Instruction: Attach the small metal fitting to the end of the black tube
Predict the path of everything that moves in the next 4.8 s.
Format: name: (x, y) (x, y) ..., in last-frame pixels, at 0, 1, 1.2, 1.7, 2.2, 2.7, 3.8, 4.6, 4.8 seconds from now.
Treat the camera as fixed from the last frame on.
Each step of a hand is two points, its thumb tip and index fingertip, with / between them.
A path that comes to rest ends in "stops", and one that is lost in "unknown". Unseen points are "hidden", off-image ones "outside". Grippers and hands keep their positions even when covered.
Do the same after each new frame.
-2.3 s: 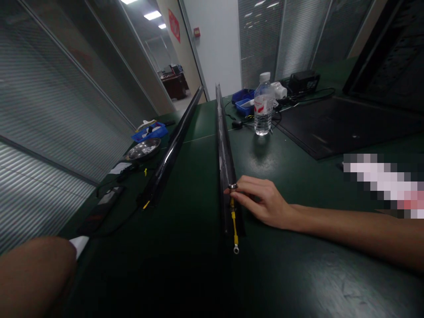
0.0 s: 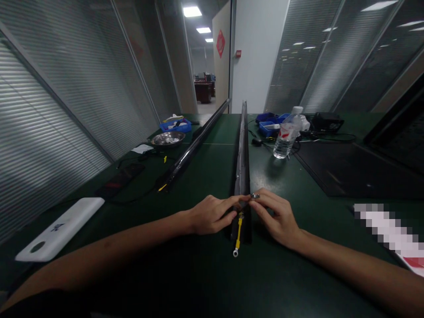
small shiny metal fitting: (254, 196) (256, 199) (258, 201) (256, 193) (255, 194) (256, 195) (253, 191) (251, 186) (253, 185)
left hand: (236, 216)/(248, 199) (236, 216)/(241, 214) (236, 215)/(244, 214) (236, 216)/(246, 208) (237, 216)/(245, 209) (236, 215)/(246, 209) (246, 211)/(248, 213) stops
right hand: (251, 204)/(245, 209) (252, 204)/(246, 213) (255, 204)/(248, 214) (253, 203)/(243, 204) (250, 203)/(246, 208) (251, 204)/(248, 208) (255, 199)/(248, 186) (248, 201)/(247, 181) (248, 201)/(248, 180)

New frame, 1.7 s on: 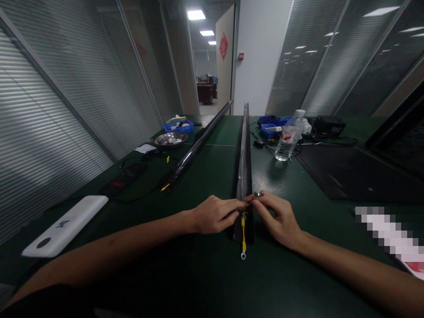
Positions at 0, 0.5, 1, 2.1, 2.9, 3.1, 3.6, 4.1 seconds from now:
small shiny metal fitting: (258, 194) (256, 196) (258, 196) (254, 192) (253, 187) (254, 186) (254, 188) (254, 190)
left hand: (238, 216)/(247, 209) (238, 216)/(246, 210) (238, 216)/(247, 210) (247, 212)/(249, 214) (248, 209)/(248, 215) stops
right hand: (254, 204)/(245, 205) (252, 204)/(247, 209) (253, 205)/(249, 209) (257, 200)/(250, 187) (250, 202)/(249, 182) (250, 202)/(250, 181) (251, 203)/(251, 183) (252, 203)/(250, 185)

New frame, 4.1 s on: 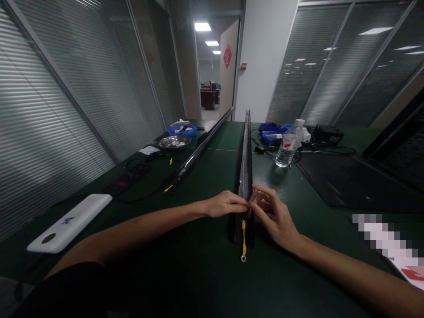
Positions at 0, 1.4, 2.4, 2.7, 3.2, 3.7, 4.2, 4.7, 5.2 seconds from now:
right hand: (253, 206)/(251, 188) (253, 211)/(251, 199) (254, 210)/(251, 198) (254, 209)/(251, 197) (255, 206)/(253, 196) (257, 206)/(255, 194) (252, 209)/(250, 195) (251, 210)/(247, 200) (251, 208)/(246, 211)

